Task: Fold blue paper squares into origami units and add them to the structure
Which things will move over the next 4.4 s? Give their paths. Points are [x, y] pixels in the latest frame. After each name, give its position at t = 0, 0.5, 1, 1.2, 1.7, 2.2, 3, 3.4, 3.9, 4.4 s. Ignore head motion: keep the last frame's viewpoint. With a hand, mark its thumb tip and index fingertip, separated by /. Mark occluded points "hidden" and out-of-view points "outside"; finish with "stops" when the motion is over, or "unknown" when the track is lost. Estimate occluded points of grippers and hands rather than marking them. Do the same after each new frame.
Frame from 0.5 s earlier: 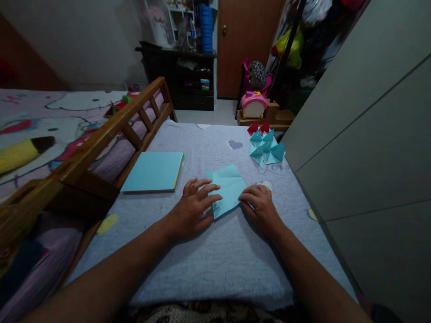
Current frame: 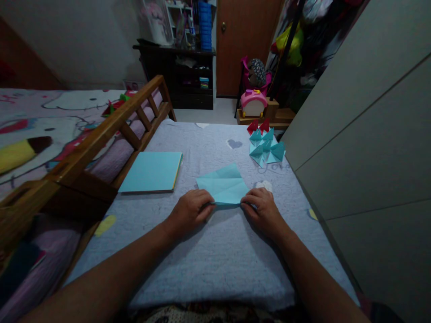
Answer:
left hand: [213, 205]/[213, 208] [212, 197]/[215, 185] [214, 196]/[216, 198] [214, 197]/[216, 198] [213, 195]/[215, 196] [212, 192]/[213, 189] [211, 193]/[212, 186] [210, 193]/[211, 182] [211, 193]/[216, 191] [218, 207]/[224, 202]
right hand: [243, 203]/[240, 205] [249, 204]/[246, 202] [251, 201]/[250, 203] stops

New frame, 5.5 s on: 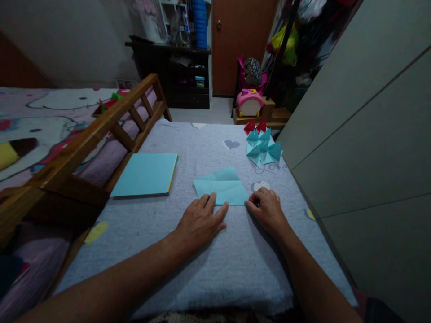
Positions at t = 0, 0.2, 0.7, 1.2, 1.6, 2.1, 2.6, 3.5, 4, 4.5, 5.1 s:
right hand: [248, 202]/[250, 205] [251, 204]/[249, 206] [251, 204]/[250, 205] [251, 203]/[251, 205] [254, 203]/[253, 205] [233, 226]/[220, 211] [230, 230]/[225, 208] [234, 237]/[233, 209] [239, 230]/[239, 205] [237, 238]/[232, 213] [236, 237]/[235, 211]

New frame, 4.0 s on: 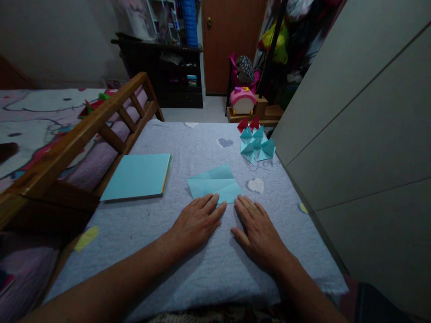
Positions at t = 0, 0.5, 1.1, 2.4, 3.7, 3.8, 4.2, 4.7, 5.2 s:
left hand: [219, 220]/[225, 205] [220, 220]/[227, 205] [219, 221]/[225, 206] [209, 228]/[214, 206] [202, 222]/[200, 209] [201, 221]/[200, 209] [200, 220]/[198, 210] [202, 212]/[205, 205] [218, 204]/[217, 206]
right hand: [235, 227]/[234, 202] [232, 235]/[227, 210] [232, 234]/[230, 208] [216, 230]/[216, 206] [216, 227]/[219, 205] [223, 225]/[226, 205] [245, 221]/[245, 207] [239, 202]/[237, 195] [233, 219]/[225, 205]

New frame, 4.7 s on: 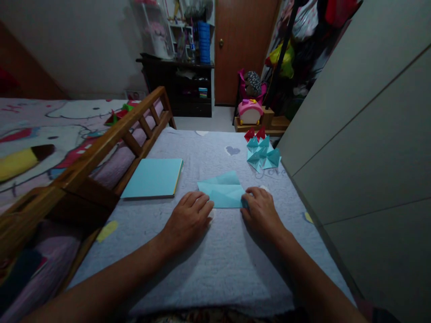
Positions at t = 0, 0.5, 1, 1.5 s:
creased light blue paper square: [224, 191] [227, 190] [223, 201] [225, 199]
left hand: [209, 214]/[212, 208] [224, 207]/[224, 210] [210, 204]/[214, 207] [212, 215]/[219, 214]
right hand: [244, 208]/[242, 201] [238, 222]/[231, 209] [232, 228]/[226, 211] [234, 217]/[228, 213]

